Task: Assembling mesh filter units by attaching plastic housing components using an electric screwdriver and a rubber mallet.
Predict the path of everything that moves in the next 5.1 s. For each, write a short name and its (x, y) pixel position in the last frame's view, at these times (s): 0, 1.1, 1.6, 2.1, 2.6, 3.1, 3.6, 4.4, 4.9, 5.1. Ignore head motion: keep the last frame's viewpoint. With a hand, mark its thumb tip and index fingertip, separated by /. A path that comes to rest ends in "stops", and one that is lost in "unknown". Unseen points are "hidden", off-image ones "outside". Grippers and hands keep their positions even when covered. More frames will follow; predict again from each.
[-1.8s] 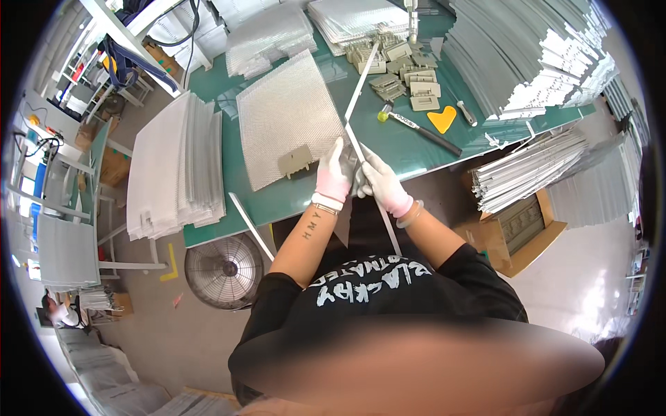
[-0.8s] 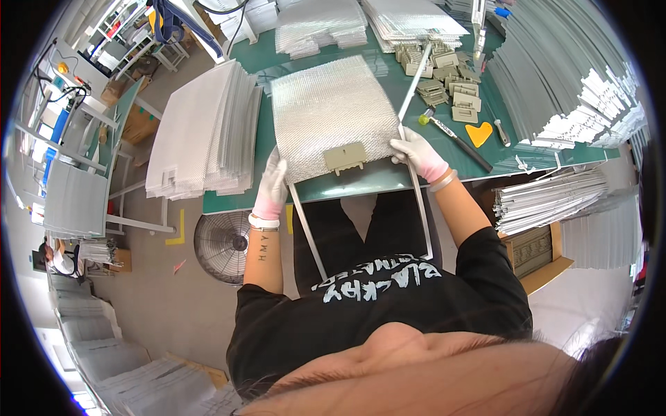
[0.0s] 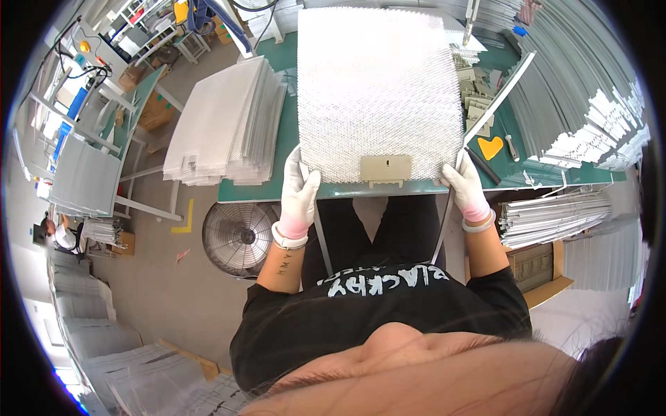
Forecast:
silver mesh panel with beige latch: (377, 96) (365, 22) (364, 34) (357, 49) (374, 112) (370, 123) (373, 127) (385, 238) (386, 217) (375, 178)
aluminum filter frame: (450, 203) (446, 138) (452, 133) (452, 141) (457, 124) (454, 130) (452, 119) (452, 189) (452, 171) (444, 146)
left hand: (318, 175)/(300, 141) (296, 101)/(285, 87) (299, 118)/(296, 94) (286, 105)/(280, 89) (314, 152)/(314, 134) (310, 139)/(301, 121) (286, 124)/(288, 123) (312, 192)/(328, 188) (376, 190)/(384, 182) (264, 195)/(305, 175)
right hand: (443, 165)/(440, 146) (447, 88)/(457, 101) (451, 112)/(447, 95) (452, 90)/(455, 91) (437, 140)/(437, 115) (431, 133)/(432, 118) (463, 100)/(460, 96) (482, 246)/(476, 230) (473, 213)/(475, 210) (464, 147)/(461, 147)

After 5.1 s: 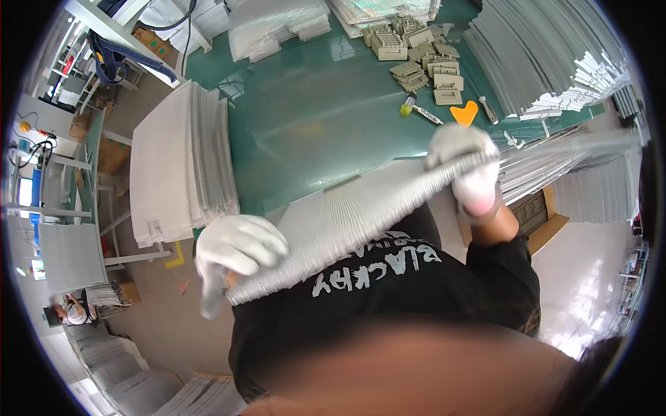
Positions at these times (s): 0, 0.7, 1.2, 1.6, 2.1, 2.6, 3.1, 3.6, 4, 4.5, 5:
silver mesh panel with beige latch: (349, 216) (330, 162) (319, 150) (323, 140) (329, 137) (334, 134) (353, 138) (360, 161) (344, 182) (327, 170) (322, 170)
aluminum filter frame: (421, 159) (423, 137) (417, 135) (414, 130) (420, 140) (426, 142) (447, 138) (456, 153) (437, 177) (434, 172) (427, 171)
left hand: (238, 280)/(272, 244) (253, 216)/(239, 196) (227, 175)/(214, 162) (230, 170)/(218, 156) (232, 162)/(218, 148) (236, 155)/(224, 143) (260, 164)/(245, 147) (276, 163)/(263, 144) (277, 173)/(231, 161) (265, 143)/(207, 146) (236, 149)/(204, 138)
right hand: (447, 158)/(442, 154) (431, 106)/(439, 72) (411, 96)/(425, 30) (403, 92)/(397, 73) (430, 79)/(420, 62) (436, 68)/(439, 50) (443, 80)/(483, 30) (448, 114)/(416, 101) (400, 139)/(347, 125) (391, 126)/(319, 110) (386, 122)/(313, 109)

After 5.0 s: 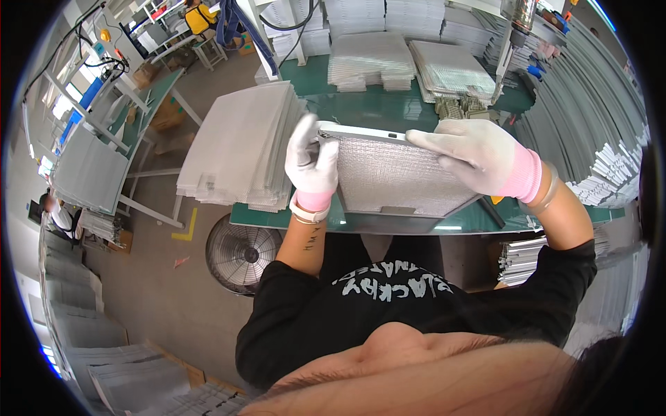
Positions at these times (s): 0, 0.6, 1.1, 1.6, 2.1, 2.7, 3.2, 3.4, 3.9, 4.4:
silver mesh panel with beige latch: (398, 179) (399, 179) (400, 130) (380, 135) (382, 132) (384, 132) (382, 126) (380, 126) (382, 124) (381, 133)
aluminum filter frame: (468, 201) (468, 200) (441, 105) (388, 108) (391, 105) (393, 108) (393, 99) (391, 99) (393, 98) (344, 98)
mallet with yellow tip and black handle: (489, 210) (489, 210) (474, 186) (523, 164) (529, 147) (479, 188) (491, 165) stops
orange electric screwdriver with gray screw feeder: (520, 21) (520, 21) (520, 21) (520, 21) (520, 21) (520, 21) (528, 63) (527, 60) (512, 57) (501, 58)
left hand: (334, 141)/(316, 122) (343, 147)/(323, 129) (378, 84)/(390, 64) (460, 161)/(479, 116) (467, 140)/(467, 96) (471, 148)/(466, 133) (472, 138)/(461, 135) (471, 139)/(462, 131) (470, 143)/(462, 133) (469, 148)/(470, 135)
right hand: (450, 161)/(412, 132) (435, 153)/(408, 134) (480, 195)/(477, 175) (528, 204)/(527, 168) (537, 184)/(537, 146) (484, 198)/(487, 172) outside outside (501, 20)/(493, 29) (489, 17)/(459, 4)

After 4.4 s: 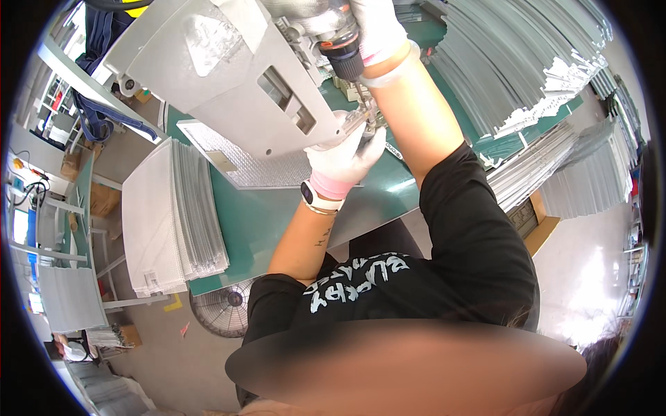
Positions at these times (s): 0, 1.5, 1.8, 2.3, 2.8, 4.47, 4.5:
silver mesh panel with beige latch: (265, 168) (263, 168) (250, 177) (267, 154) stops
aluminum filter frame: (208, 154) (207, 154) (208, 160) (264, 121) (260, 128) (262, 122) (263, 121)
orange electric screwdriver with gray screw feeder: (335, 31) (354, 36) (346, 38) outside (430, 42) (367, 1) (365, 5)
left hand: (378, 131)/(372, 118) (377, 132)/(374, 117) (375, 134)/(372, 120) (375, 133)/(368, 120) (361, 149)/(359, 125) (376, 129)/(365, 122) (376, 129)/(366, 121)

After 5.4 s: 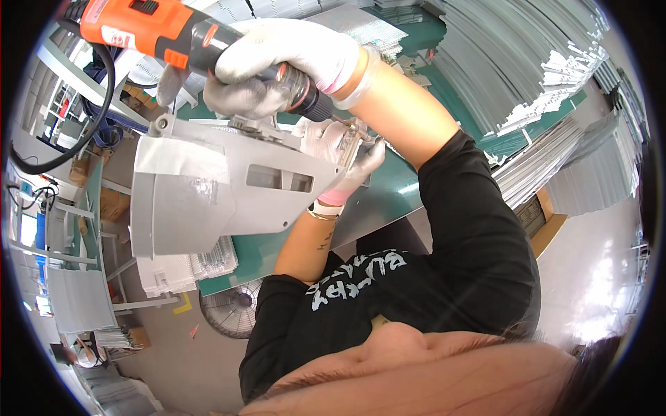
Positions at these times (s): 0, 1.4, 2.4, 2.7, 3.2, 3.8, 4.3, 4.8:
silver mesh panel with beige latch: (291, 129) (329, 247) (352, 248) stops
aluminum filter frame: (288, 127) (379, 212) (406, 215) stops
orange electric screwdriver with gray screw feeder: (234, 60) (370, 56) (401, 103) (401, 115) (397, 115) (406, 99) (408, 79) (417, 79)
left hand: (373, 137)/(365, 132) (323, 247)/(312, 216) (319, 182)/(312, 149) (311, 187)/(316, 143) (303, 178)/(303, 139) (306, 194)/(323, 137) (307, 134)/(269, 63) (299, 98)/(259, 50)
right hand: (221, 84)/(232, 95) outside (417, 53)/(380, 42) (432, 69)/(399, 76) (420, 78)/(381, 74) (436, 57)/(406, 59) (427, 7)/(399, 33) (442, 7)/(406, 22)

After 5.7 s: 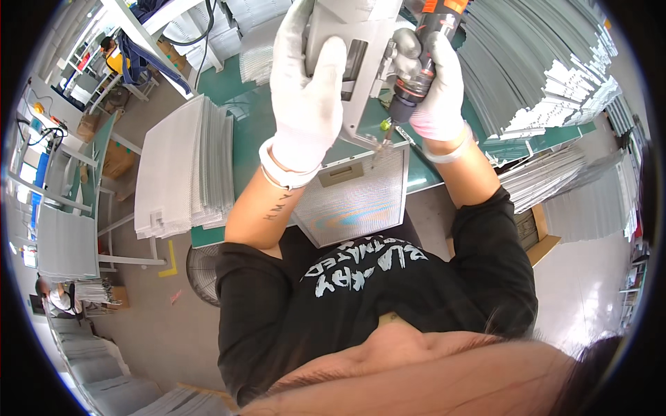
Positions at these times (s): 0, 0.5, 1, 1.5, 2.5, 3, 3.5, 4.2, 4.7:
orange electric screwdriver with gray screw feeder: (418, 68) (429, 52) (430, 54) (416, 50) (422, 53) (420, 66) (425, 65) (420, 71) (430, 64)
left hand: (335, 49)/(308, 6) (347, 73)/(303, 3) (363, 71)/(329, 22) (340, 49)/(295, 7) (340, 41)/(309, 6) (341, 43)/(308, 8) (347, 61)/(316, 26) (339, 51)/(311, 0) (358, 65)/(333, 12)
right hand: (440, 29)/(407, 12) (443, 21)/(422, 16) (431, 31)/(419, 12) (397, 55)/(415, 2) (413, 27)/outside (401, 55)/(422, 4) (413, 42)/outside (402, 63)/(428, 11) (421, 48)/(443, 2)

